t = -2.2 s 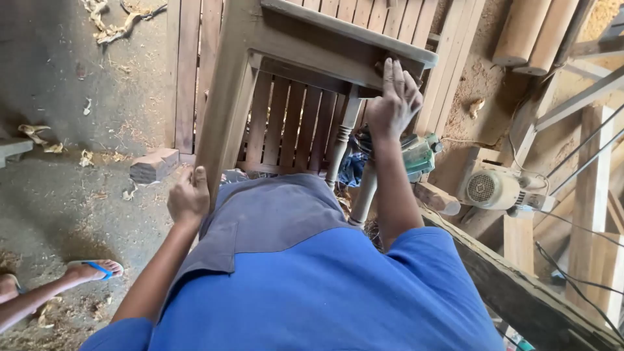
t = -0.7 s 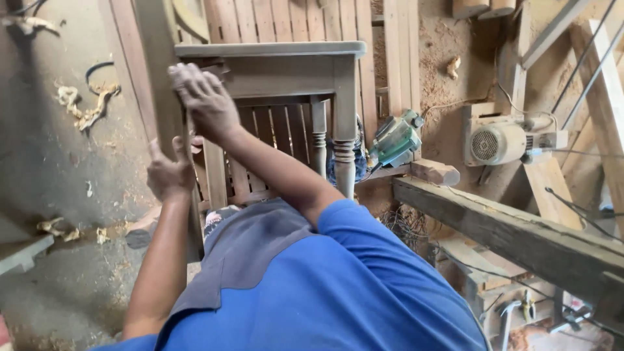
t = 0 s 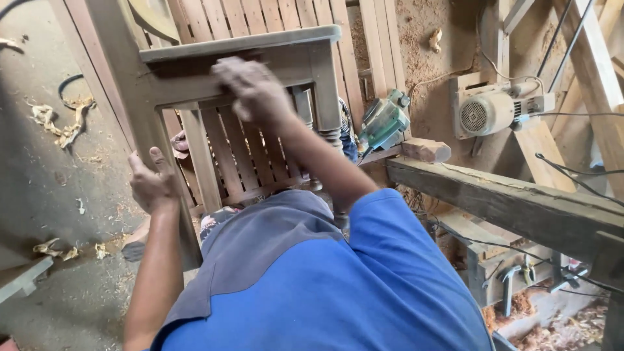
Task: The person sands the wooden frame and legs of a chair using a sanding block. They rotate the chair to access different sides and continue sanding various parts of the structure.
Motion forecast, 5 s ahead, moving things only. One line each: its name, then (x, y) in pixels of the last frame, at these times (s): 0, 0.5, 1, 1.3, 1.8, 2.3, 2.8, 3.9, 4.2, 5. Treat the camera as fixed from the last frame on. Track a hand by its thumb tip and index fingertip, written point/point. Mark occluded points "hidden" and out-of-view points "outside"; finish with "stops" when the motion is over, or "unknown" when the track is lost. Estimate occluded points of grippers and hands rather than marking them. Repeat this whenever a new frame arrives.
brown sanding block: (242, 66) (219, 70) (230, 68) (304, 57) (231, 77) (203, 86) (210, 89) (281, 87) (222, 90) (314, 87)
left hand: (151, 148)/(135, 151) (153, 147)/(145, 154) (152, 144)/(146, 152) (152, 146)/(141, 153) (152, 148)/(136, 152) (150, 149)/(139, 152) (150, 148)/(138, 151) (159, 148)/(150, 152) (146, 152)/(139, 154) (151, 150)/(149, 158)
right hand: (241, 97)/(216, 68) (196, 123)/(185, 78) (212, 119)/(198, 78) (285, 84)/(275, 59) (235, 99)/(200, 86) (194, 101)/(184, 91) (199, 107)/(187, 100) (267, 93)/(262, 81) (222, 100)/(205, 93) (317, 85)/(305, 84)

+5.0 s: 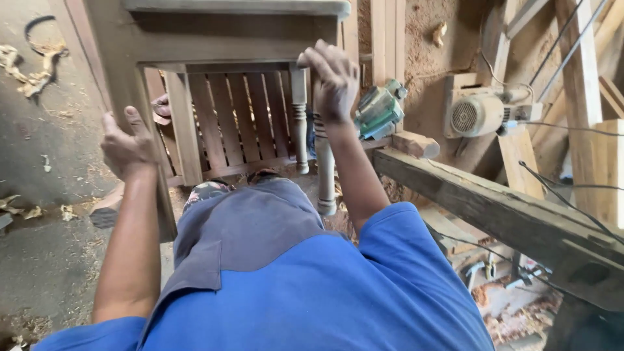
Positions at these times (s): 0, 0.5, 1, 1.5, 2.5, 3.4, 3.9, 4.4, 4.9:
wooden chair: (215, 44) (217, 44) (211, 63) (218, 42) stops
brown sanding block: (314, 60) (329, 87) (329, 138) (332, 58) (337, 87) (335, 59) (335, 30) (333, 59) (332, 66)
left hand: (127, 106)/(124, 116) (131, 104)/(125, 118) (125, 106)/(126, 121) (128, 108)/(128, 118) (128, 110)/(133, 120) (132, 113)/(132, 125) (130, 112)/(127, 122) (132, 109)/(130, 120) (139, 112)/(131, 120)
right hand: (317, 58)/(304, 56) (304, 100)/(340, 75) (326, 147)/(339, 130) (327, 61)/(350, 44) (332, 87)/(348, 69) (331, 57)/(355, 40) (332, 35)/(345, 24) (331, 57)/(350, 44) (325, 64)/(344, 50)

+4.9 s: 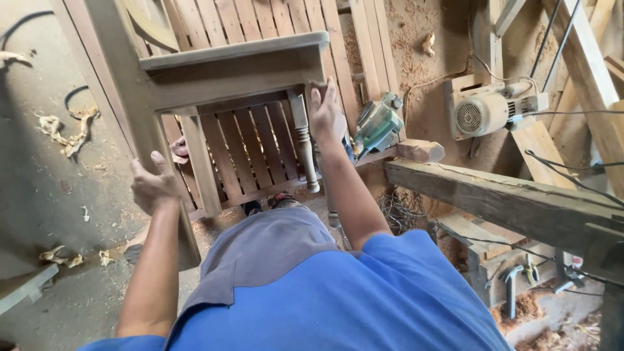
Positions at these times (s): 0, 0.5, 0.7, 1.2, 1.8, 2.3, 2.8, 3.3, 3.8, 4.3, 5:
brown sanding block: (319, 91) (321, 107) (320, 74) (321, 73) (314, 60) (323, 75) (321, 86) (326, 69) (327, 74) (321, 72) (331, 181)
right hand: (313, 90)/(328, 76) (319, 107)/(331, 95) (319, 74)/(323, 73) (316, 74)/(326, 73) (308, 67)/(324, 55) (318, 73)/(327, 75) (320, 85)/(326, 86) (324, 66)/(327, 77) (328, 72)/(333, 73) (317, 71)/(327, 74) (321, 183)/(337, 170)

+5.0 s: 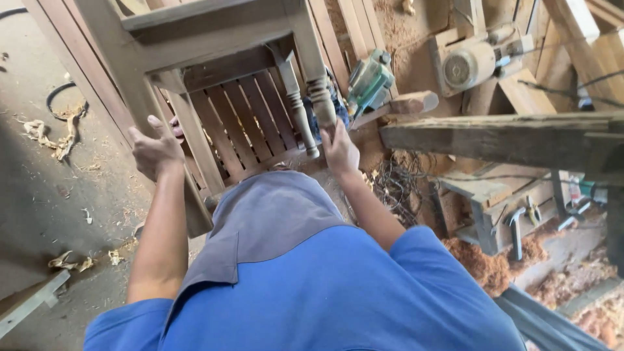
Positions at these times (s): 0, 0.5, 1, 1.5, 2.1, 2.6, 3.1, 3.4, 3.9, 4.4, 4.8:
wooden chair: (205, 44) (208, 65) (234, 57) (252, 72) (225, 48) (221, 47) (221, 48) (224, 45) (219, 44) (229, 39) (226, 35)
brown sanding block: (330, 130) (339, 151) (379, 166) (399, 158) (332, 114) (328, 97) (333, 97) (332, 96) (329, 94) (317, 100) (317, 94)
left hand: (154, 118)/(147, 129) (146, 119)/(137, 120) (346, 93)/(319, 99) (336, 117)/(334, 124) (288, 100)/(276, 100) (194, 2)/(183, 2) (191, 3)/(187, 13) (194, 2)/(188, 10) (189, 12)/(186, 27) outside/(183, 2) outside/(182, 0)
right hand: (320, 132)/(335, 118) (338, 152)/(338, 149) (385, 160)/(375, 161) (393, 149)/(393, 157) (337, 105)/(334, 86) (333, 93)/(333, 86) (338, 96)/(333, 89) (338, 94)/(331, 90) (335, 89)/(326, 87) (329, 88)/(320, 93) (331, 81)/(321, 93)

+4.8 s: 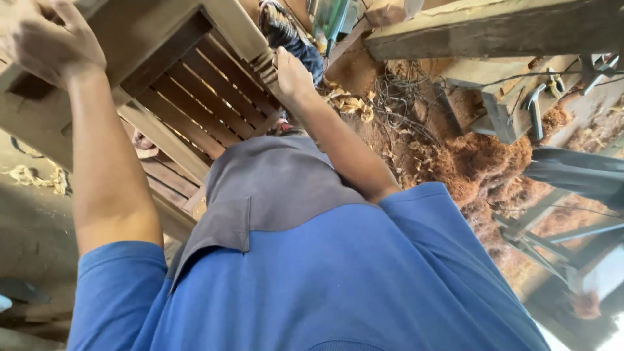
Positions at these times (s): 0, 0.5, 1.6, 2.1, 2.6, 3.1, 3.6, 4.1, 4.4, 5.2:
brown sanding block: (272, 68) (276, 69) (273, 72) (272, 66) (269, 65) (269, 70) (264, 56) stops
left hand: outside/(59, 23) outside/(63, 22) outside/(64, 17) stops
right hand: (281, 51)/(277, 61) (253, 73)/(284, 49) (285, 87)/(273, 74) (274, 84)/(274, 63) (276, 87)/(276, 41) (272, 86)/(276, 37) (272, 75)/(266, 46) (266, 73)/(264, 56) (268, 75)/(267, 58) (270, 78)/(268, 32)

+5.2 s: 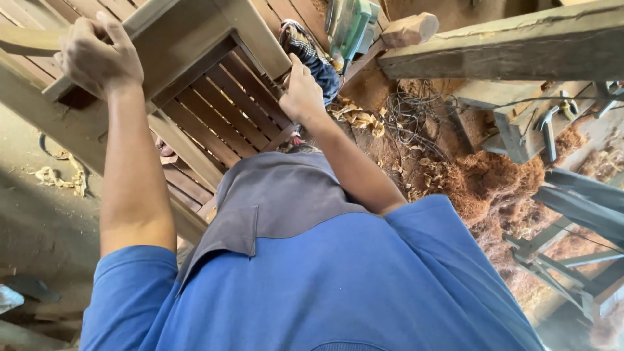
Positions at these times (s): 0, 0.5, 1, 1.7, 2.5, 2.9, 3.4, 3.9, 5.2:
wooden chair: (168, 57) (169, 57) (172, 61) (155, 66) (158, 68) (168, 66) (162, 74) (191, 103) (181, 109)
brown sanding block: (288, 80) (286, 77) (288, 87) (289, 87) (304, 104) (322, 135) (334, 143) (340, 152) (305, 108)
left hand: (97, 15)/(109, 35) (100, 17)/(113, 35) (101, 17)/(113, 36) (102, 13)/(107, 33) (111, 16)/(114, 37) (104, 18)/(116, 37) (181, 191)/(140, 201) (182, 202)/(163, 223) (180, 201)/(157, 223)
right hand: (290, 96)/(291, 54) (283, 94)/(288, 53) (284, 102)/(294, 57) (281, 93)/(296, 61) (297, 104)/(309, 77) (311, 136)/(325, 109) (325, 149)/(321, 124) (330, 154)/(335, 122) (303, 112)/(312, 81)

